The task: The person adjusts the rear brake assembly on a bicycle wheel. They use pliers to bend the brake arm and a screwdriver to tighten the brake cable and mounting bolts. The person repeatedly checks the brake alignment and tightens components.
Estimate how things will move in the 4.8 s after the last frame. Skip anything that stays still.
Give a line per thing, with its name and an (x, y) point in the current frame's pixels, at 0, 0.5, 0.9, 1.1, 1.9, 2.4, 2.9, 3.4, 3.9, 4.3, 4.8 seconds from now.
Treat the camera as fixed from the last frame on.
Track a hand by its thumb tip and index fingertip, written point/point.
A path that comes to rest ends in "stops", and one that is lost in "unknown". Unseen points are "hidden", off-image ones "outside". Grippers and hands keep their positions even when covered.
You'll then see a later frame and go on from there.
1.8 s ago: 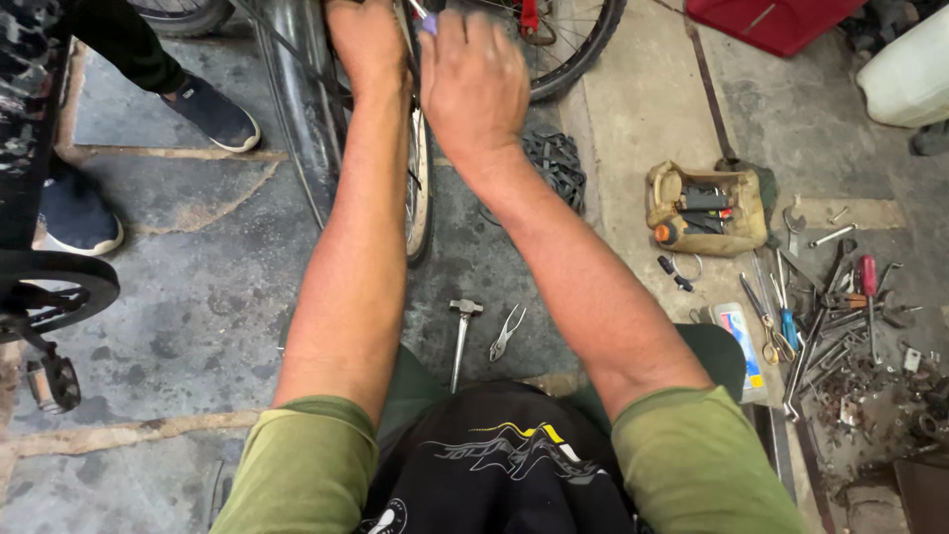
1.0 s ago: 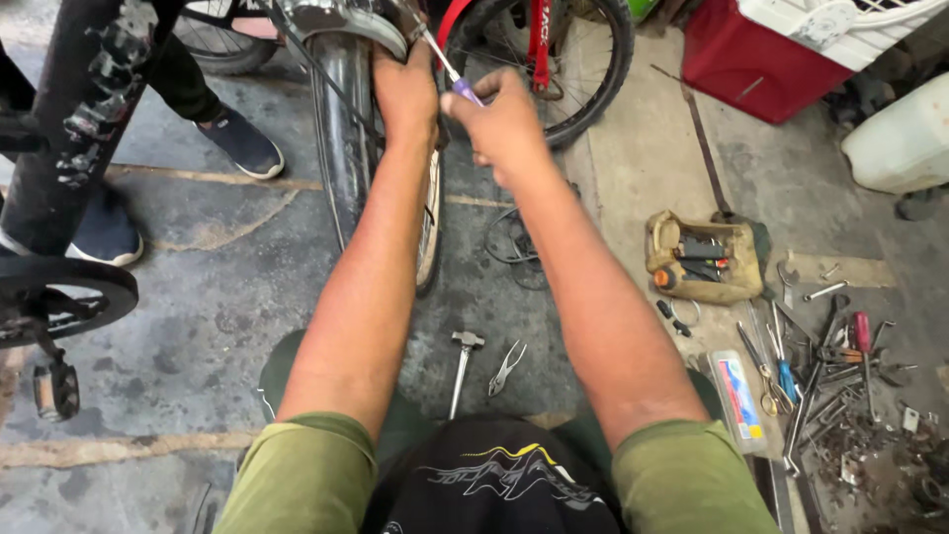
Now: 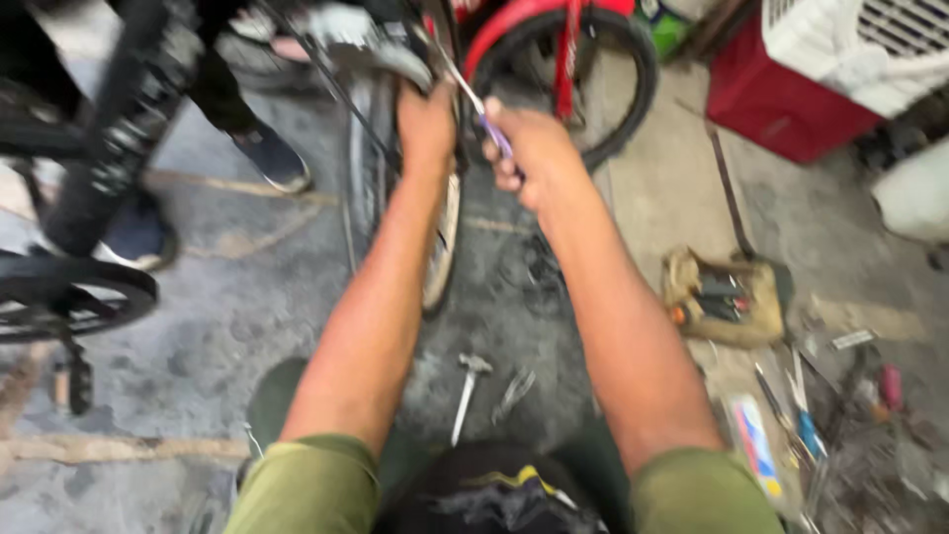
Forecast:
purple-handled screwdriver: (485, 117) (483, 115) (476, 104) (484, 117) (480, 109) (482, 111) (487, 117) (481, 114) (479, 109) (471, 91) (467, 83)
right hand: (478, 112)/(492, 122) (482, 107)/(493, 117) (474, 119)/(497, 120) (479, 107)/(492, 121) (484, 131)/(481, 97) (480, 121)/(497, 114) (486, 97)/(493, 106) (479, 111)/(488, 105) (480, 118)/(489, 103) (483, 122)/(493, 86) (481, 123)/(494, 94)

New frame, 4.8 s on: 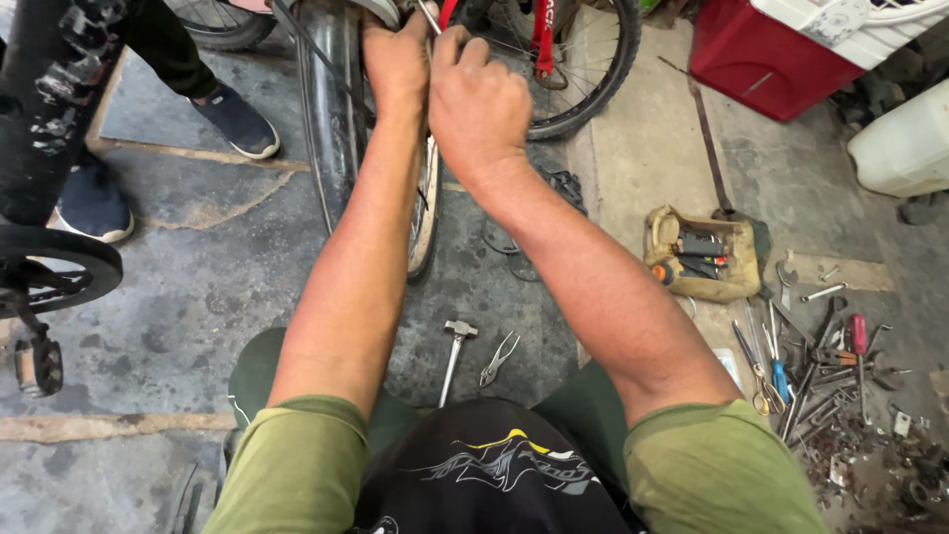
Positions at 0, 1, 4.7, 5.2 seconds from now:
purple-handled screwdriver: (436, 25) (439, 53) hidden (452, 57)
left hand: (427, 5)/outside (401, 21)/outside unknown
right hand: (453, 71)/(465, 37) (435, 57)/(434, 65) (449, 94)/(450, 41) (444, 76)/(445, 37)

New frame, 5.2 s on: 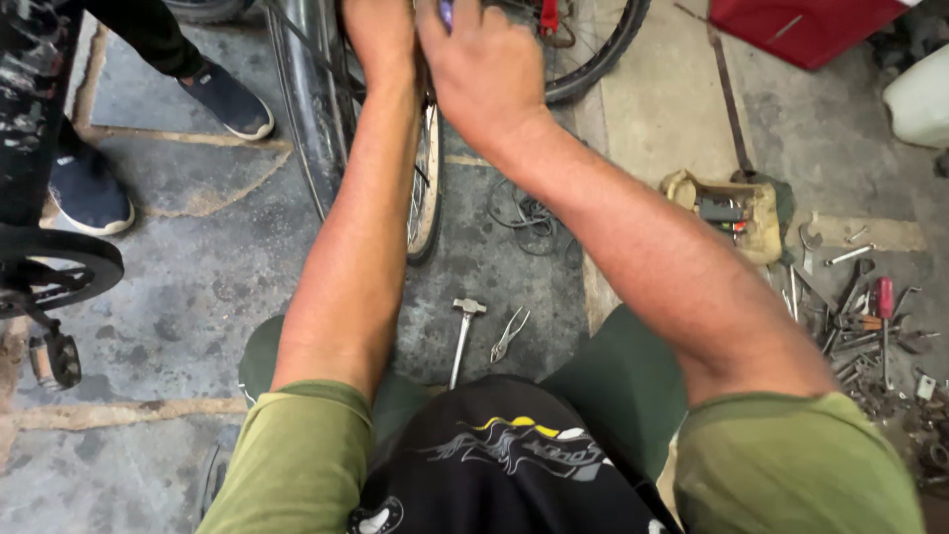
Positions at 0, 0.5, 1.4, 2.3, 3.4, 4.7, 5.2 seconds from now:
purple-handled screwdriver: (445, 12) (449, 10) (427, 7) outside (410, 10) (393, 4) (395, 3)
bicycle wheel with black mudguard: hidden (354, 102) (354, 103) (354, 103) (357, 104) (364, 120) (355, 124)
right hand: (438, 35)/outside (450, 17)/outside (455, 25)/outside (461, 29)/outside outside/(430, 20) outside outside

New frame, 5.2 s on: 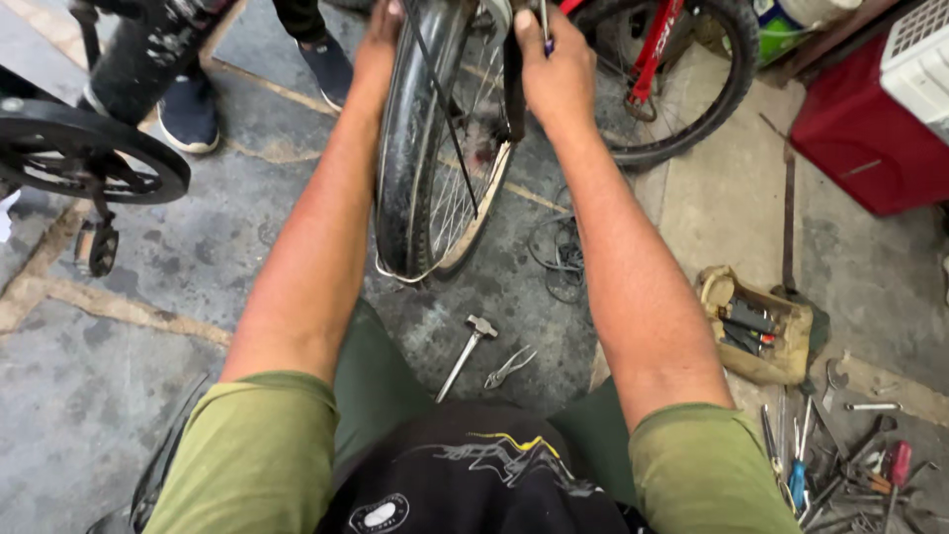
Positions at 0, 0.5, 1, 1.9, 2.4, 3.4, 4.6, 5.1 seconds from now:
purple-handled screwdriver: (546, 30) (550, 27) (545, 198) (542, 300) (544, 390) stops
bicycle wheel with black mudguard: (443, 126) (449, 129) (445, 126) (447, 130) (449, 132) (444, 151) stops
left hand: outside (390, 4)/outside outside unknown
right hand: (522, 16)/(533, 3) (539, 5)/outside outside (507, 219)/(521, 207) (473, 106)/(451, 72) (478, 128)/(452, 108) (476, 150)/(446, 113) (477, 147)/(450, 107)

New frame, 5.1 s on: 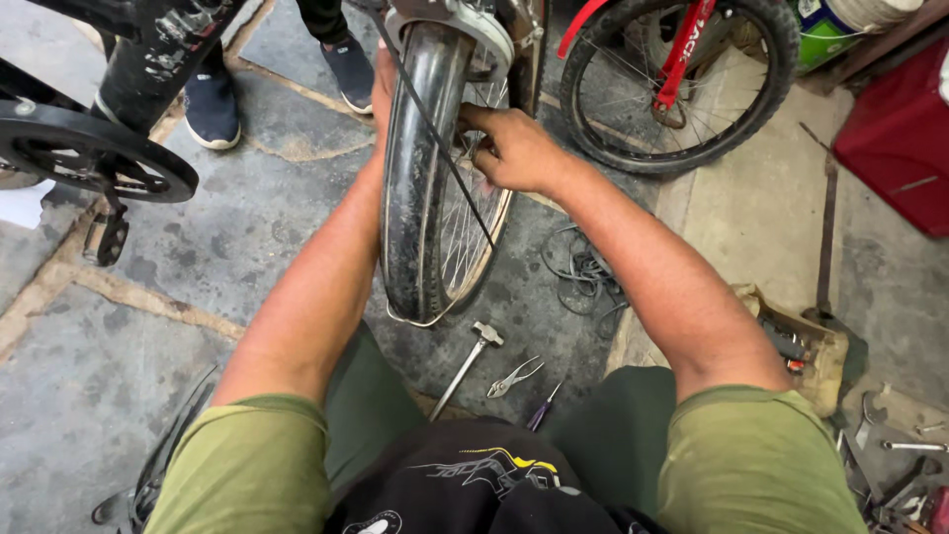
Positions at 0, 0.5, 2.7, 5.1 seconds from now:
bicycle wheel with black mudguard: (448, 160) (458, 160) (473, 141) (528, 242)
left hand: (379, 52)/(429, 46) (355, 57)/(389, 56) (388, 59)/(424, 52) unknown
right hand: (480, 152)/(453, 110) (513, 140)/(498, 122) outside (539, 301)/(549, 278)

